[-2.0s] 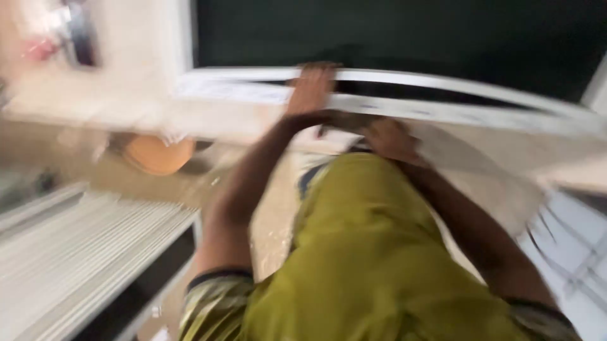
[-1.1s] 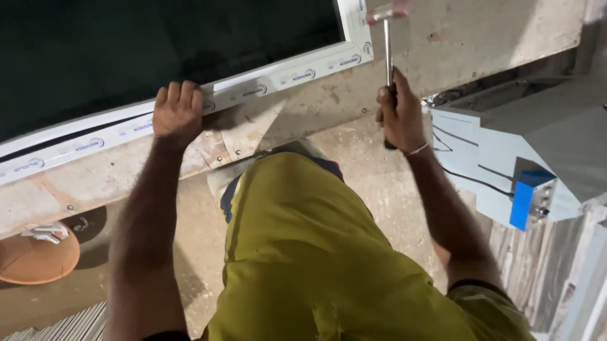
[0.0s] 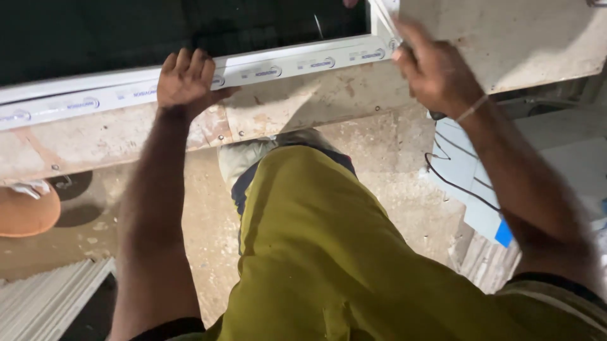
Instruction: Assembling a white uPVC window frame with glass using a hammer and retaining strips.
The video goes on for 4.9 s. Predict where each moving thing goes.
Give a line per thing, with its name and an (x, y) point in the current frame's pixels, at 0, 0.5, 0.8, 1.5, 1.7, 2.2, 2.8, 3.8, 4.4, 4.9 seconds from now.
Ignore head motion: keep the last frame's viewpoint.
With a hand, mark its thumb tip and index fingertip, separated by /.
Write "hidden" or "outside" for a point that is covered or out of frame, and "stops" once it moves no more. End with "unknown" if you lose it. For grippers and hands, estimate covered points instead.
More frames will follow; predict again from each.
small hammer with red tips: (394, 33) (383, 41) (332, 48) (263, 96) (268, 61) (235, 70) (199, 100) (149, 109) (91, 66) (95, 95)
long white retaining strip: (161, 73) (159, 83) (149, 85) (178, 75) (176, 75) (190, 72) (210, 75) (252, 52) stops
left hand: (233, 86)/(202, 69) (243, 94)/(216, 70) (245, 98)/(221, 74) (204, 99)/(180, 76) (205, 100)/(180, 75) (173, 104)/(143, 77) (170, 107)/(144, 79) (139, 100)/(121, 72) (87, 111)/(57, 85) (58, 116)/outside
right hand: (394, 65)/(391, 30) (351, 84)/(357, 59) (317, 82)/(329, 50) (279, 108)/(281, 85) (254, 100)/(262, 65) (232, 97)/(229, 54) (203, 129)/(205, 99) (143, 120)/(154, 90) (90, 102)/(93, 65) (103, 120)/(97, 94)

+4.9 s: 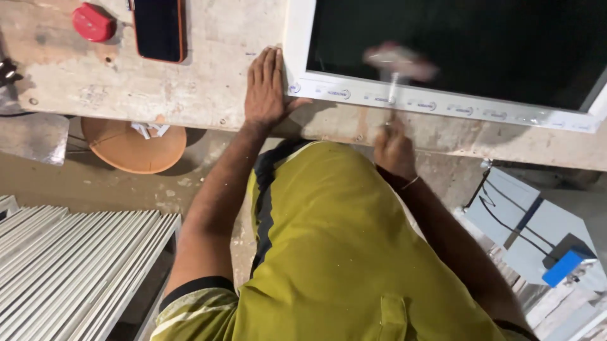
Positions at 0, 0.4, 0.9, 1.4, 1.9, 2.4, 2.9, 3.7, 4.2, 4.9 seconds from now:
small hammer with red tips: (393, 106) (371, 101) (346, 114) (347, 90) (330, 100) (355, 96) (438, 117) (567, 135) outside (519, 131)
white uPVC window frame with dark glass: (455, 47) (455, 47) (455, 47) (455, 47) (455, 47) (455, 47) (524, 15) outside outside outside
long white retaining strip: (446, 95) (446, 95) (446, 95) (446, 95) (446, 95) (446, 95) (458, 83) (572, 90) outside outside
left hand: (312, 104)/(275, 52) (311, 103)/(276, 52) (310, 103)/(276, 52) (310, 99)/(275, 49) (311, 98)/(277, 46) (313, 69)/(287, 28) (291, 13)/outside outside outside outside
right hand: (384, 127)/(397, 106) (368, 120)/(378, 95) (349, 130)/(345, 100) (348, 121)/(350, 88) (344, 123)/(338, 96) (357, 120)/(368, 87) (429, 112)/(426, 108) (544, 137)/(529, 138) (545, 126)/(535, 129) (496, 118)/(489, 123)

